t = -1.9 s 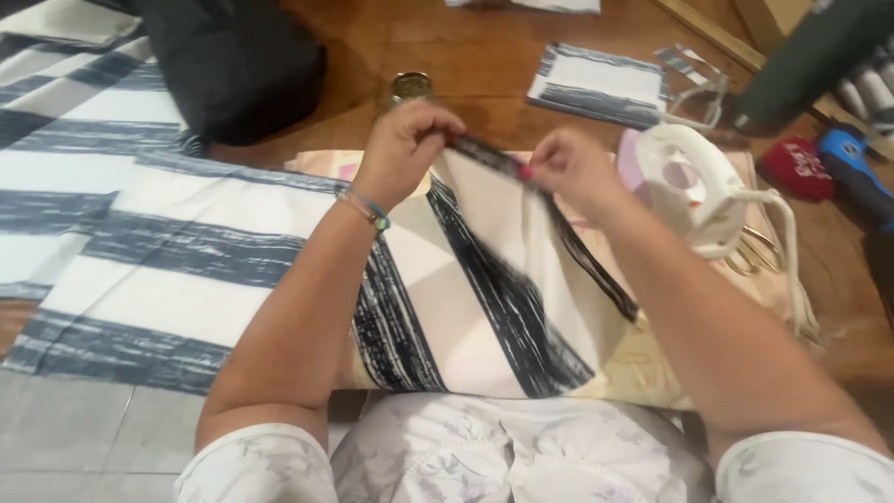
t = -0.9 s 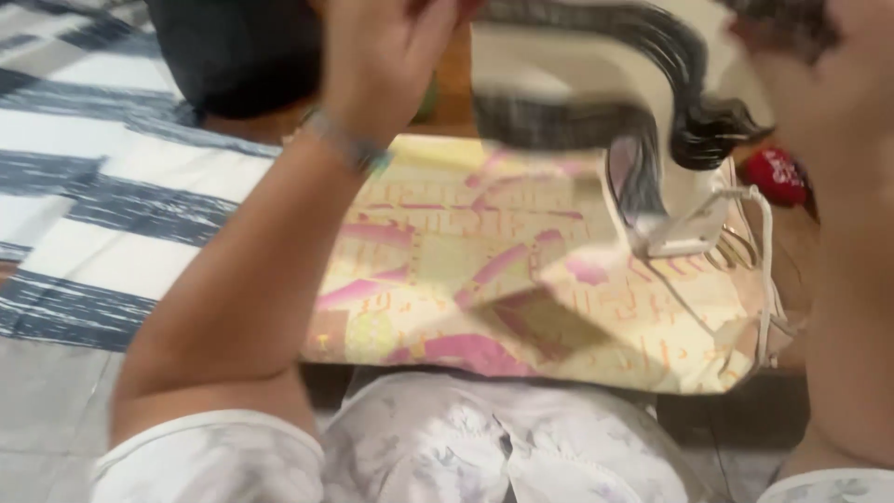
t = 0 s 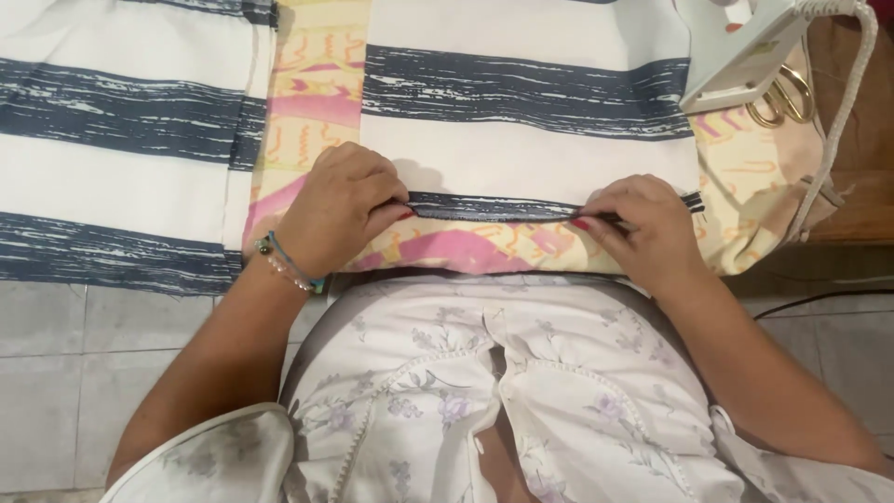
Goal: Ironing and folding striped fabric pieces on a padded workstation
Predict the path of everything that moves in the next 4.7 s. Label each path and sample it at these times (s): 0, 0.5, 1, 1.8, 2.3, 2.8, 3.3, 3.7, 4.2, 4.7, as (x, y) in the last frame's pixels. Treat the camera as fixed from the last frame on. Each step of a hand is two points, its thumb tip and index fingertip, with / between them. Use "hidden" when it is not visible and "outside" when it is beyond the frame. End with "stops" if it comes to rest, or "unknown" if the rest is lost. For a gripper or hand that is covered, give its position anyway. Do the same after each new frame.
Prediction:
navy and white striped fabric piece: (528, 91) (528, 83) (532, 83) (530, 75) (530, 88) outside outside stops
navy and white striped fabric piece: (119, 140) (119, 140) (119, 140) (119, 140) (119, 140) (119, 140) (119, 140) (96, 128) (113, 121) (321, 180)
left hand: (408, 209)/(404, 200) (395, 196)/(407, 196) (417, 201)/(406, 195) (407, 180)/(374, 180) (400, 181)/(378, 188) (339, 164)/(343, 161) (358, 174)/(361, 179) (250, 145)/(211, 121) (176, 113)/(175, 120) (417, 221)/(445, 205)
right hand: (577, 218)/(580, 212) (582, 215)/(566, 211) (573, 208)/(579, 203) (571, 200)/(599, 204) (529, 220)/(529, 187) outside (472, 59)/(490, 82) (462, 144)/(468, 134) (461, 146)/(468, 138) (456, 203)/(440, 82)

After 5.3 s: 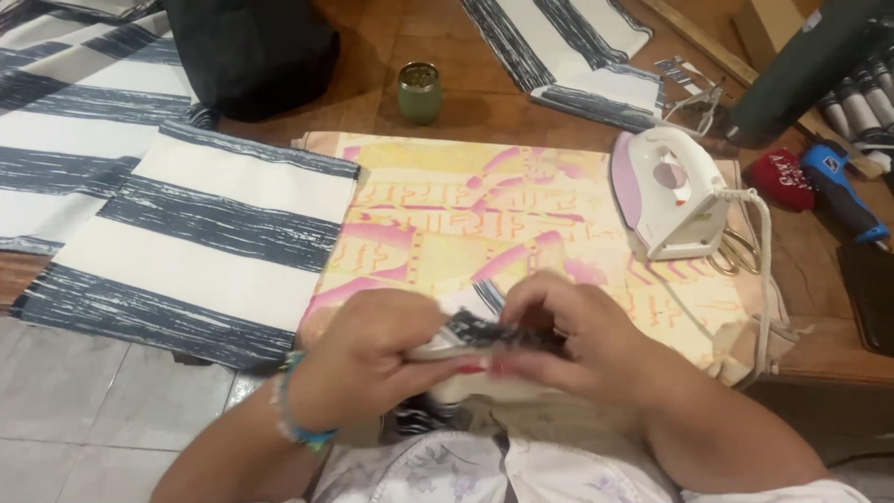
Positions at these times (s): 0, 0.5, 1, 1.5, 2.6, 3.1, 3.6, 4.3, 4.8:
navy and white striped fabric piece: (475, 363) (405, 353) (449, 270) (456, 272) (475, 291) (475, 258) (471, 255) (469, 264) (466, 261)
left hand: (473, 366)/(454, 356) (187, 283)/(178, 270) (389, 173)/(374, 169) (374, 278)/(375, 244) (367, 302)/(372, 252) (389, 159)/(384, 135) (386, 224)/(377, 184) (357, 276)/(362, 252) (393, 167)/(374, 136)
right hand: (506, 378)/(504, 339) (628, 346)/(624, 333) (558, 187)/(573, 176) (551, 313)/(554, 273) (588, 297)/(587, 252) (601, 173)/(591, 151) (591, 247)/(602, 217) (604, 330)/(596, 293) (674, 175)/(710, 183)

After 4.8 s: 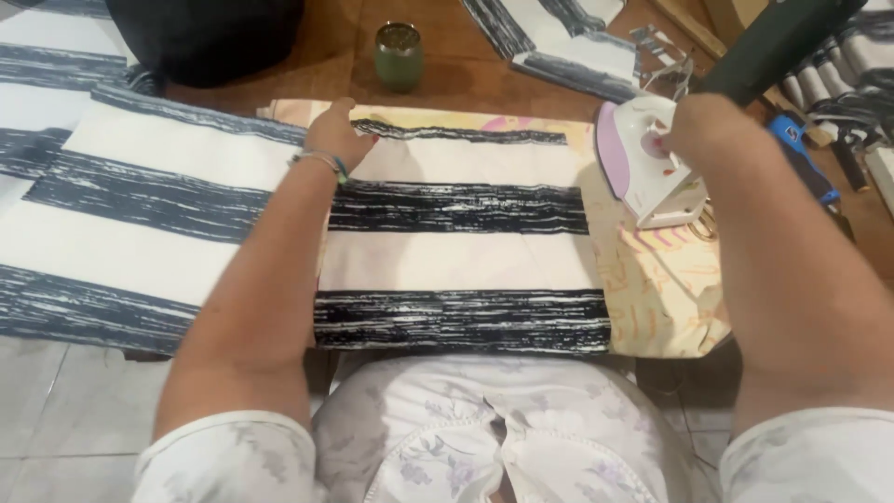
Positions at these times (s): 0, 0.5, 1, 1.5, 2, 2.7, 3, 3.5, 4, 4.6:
white and lilac clothes iron: (654, 156) (574, 200) (537, 206) (521, 135) (409, 128) (591, 156) (589, 150) (548, 137) (450, 129) (401, 123)
left hand: (374, 137)/(350, 104) (373, 139)/(364, 108) (371, 143)/(363, 110) (358, 123)/(356, 118) (314, 106)/(321, 109) (377, 123)/(360, 134) (372, 123)/(358, 121) (355, 124)/(347, 137) (350, 122)/(347, 135) (304, 113)/(314, 107)
right hand: (658, 143)/(691, 149) (610, 203)/(608, 183) (525, 190)/(565, 178) (506, 101)/(551, 109) (375, 95)/(434, 105) (577, 127)/(613, 138) (577, 125)/(629, 133) (534, 109)/(592, 116) (427, 102)/(489, 105) (372, 92)/(428, 99)

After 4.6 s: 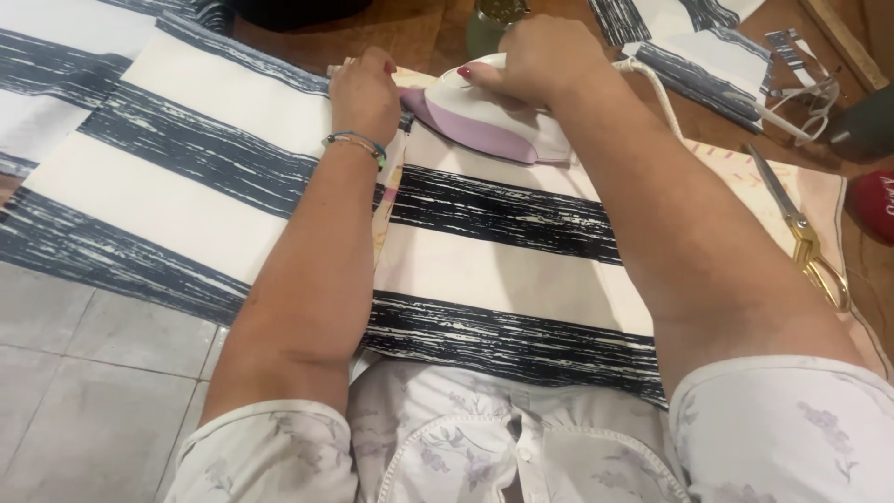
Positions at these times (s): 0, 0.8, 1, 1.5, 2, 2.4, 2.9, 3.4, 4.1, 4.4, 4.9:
white and lilac clothes iron: (492, 115) (509, 247) (543, 336) (609, 199) (625, 252) (640, 314) (636, 165) (654, 307) (642, 245) (649, 182) (660, 268)
left hand: (380, 79)/(391, 73) (436, 112)/(410, 112) (435, 114)/(411, 111) (431, 117)/(413, 109) (433, 116)/(417, 112) (427, 114)/(413, 109) (429, 108)/(411, 115) (425, 114)/(415, 109) (422, 114)/(412, 109) (421, 111)/(410, 117) (423, 110)/(411, 117)
right hand: (466, 72)/(528, 91) (482, 227)/(541, 229) (538, 345)/(588, 326) (601, 169)/(645, 170) (618, 231)/(650, 226) (644, 305)/(686, 299) (618, 120)/(674, 156) (647, 294)/(679, 293) (633, 211)/(680, 214) (631, 132)/(693, 183) (637, 224)/(692, 261)

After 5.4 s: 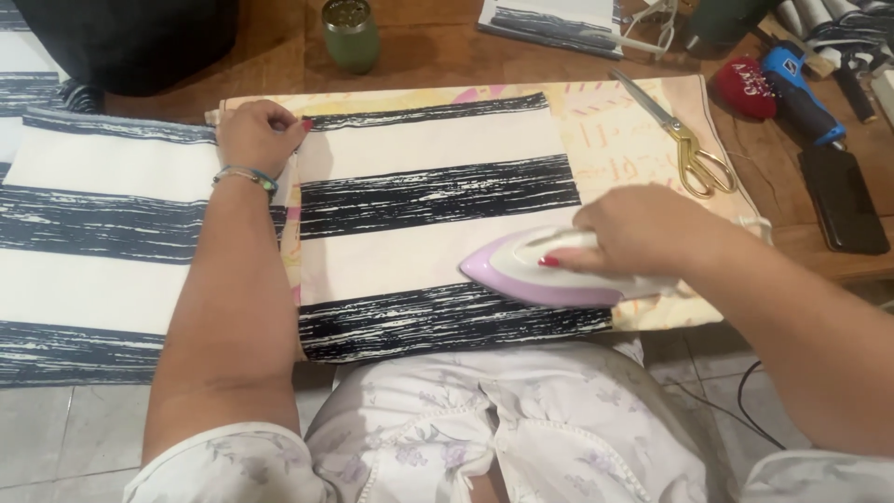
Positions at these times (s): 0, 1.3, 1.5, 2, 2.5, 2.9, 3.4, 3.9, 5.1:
navy and white striped fabric piece: (440, 224) (440, 224) (440, 224) (440, 224) (440, 224) (440, 224) (440, 224) (442, 221) (438, 142)
white and lilac clothes iron: (559, 268) (467, 131) (465, 124) (507, 189) (538, 242) (544, 252) (531, 130) (649, 129) (642, 124)
left hand: (304, 130)/(295, 127) (303, 118)/(292, 131) (300, 117)/(291, 128) (304, 114)/(290, 129) (302, 114)/(290, 128) (298, 124)/(291, 125) (303, 114)/(291, 128) (329, 126)/(316, 119) (324, 108)/(302, 73)
right hand: (545, 254)/(586, 255) (432, 87)/(508, 117) (432, 85)/(494, 105) (482, 171)/(541, 169) (525, 234)/(570, 225) (530, 244)/(576, 227) (500, 76)/(569, 101) (606, 69)/(612, 67) (562, 57)/(589, 52)

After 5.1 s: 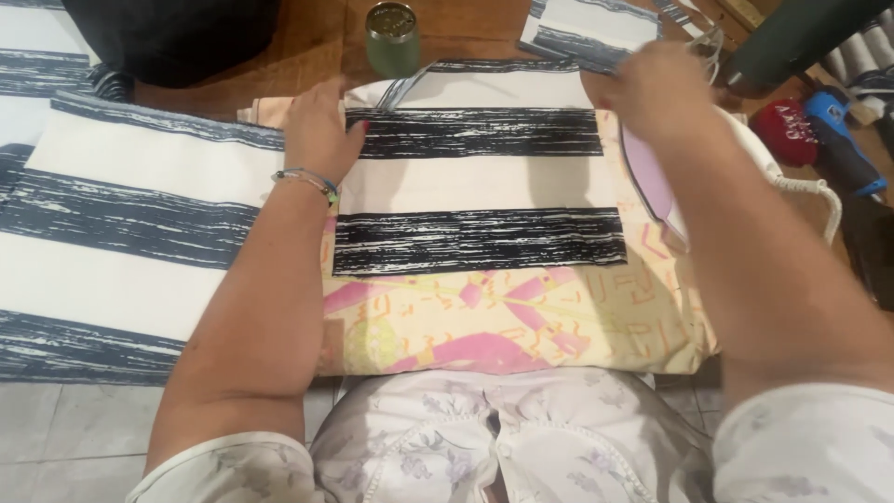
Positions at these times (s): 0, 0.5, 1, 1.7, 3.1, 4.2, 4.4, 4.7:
white and lilac clothes iron: (684, 168) (681, 151) (527, 142) (592, 235) (408, 181) (482, 185) (563, 183) (613, 186)
left hand: (362, 124)/(344, 88) (369, 128)/(324, 136) (365, 139)/(339, 155) (357, 147)/(341, 152) (338, 109)/(327, 140) (340, 118)/(326, 148) (342, 122)/(330, 145) (346, 123)/(334, 146)
right hand: (609, 94)/(635, 90) (671, 118)/(701, 92) (502, 112)/(550, 111) (581, 221)/(600, 201) (368, 163)/(424, 159) (448, 144)/(502, 147) (534, 136)/(595, 164) (589, 156)/(636, 163)

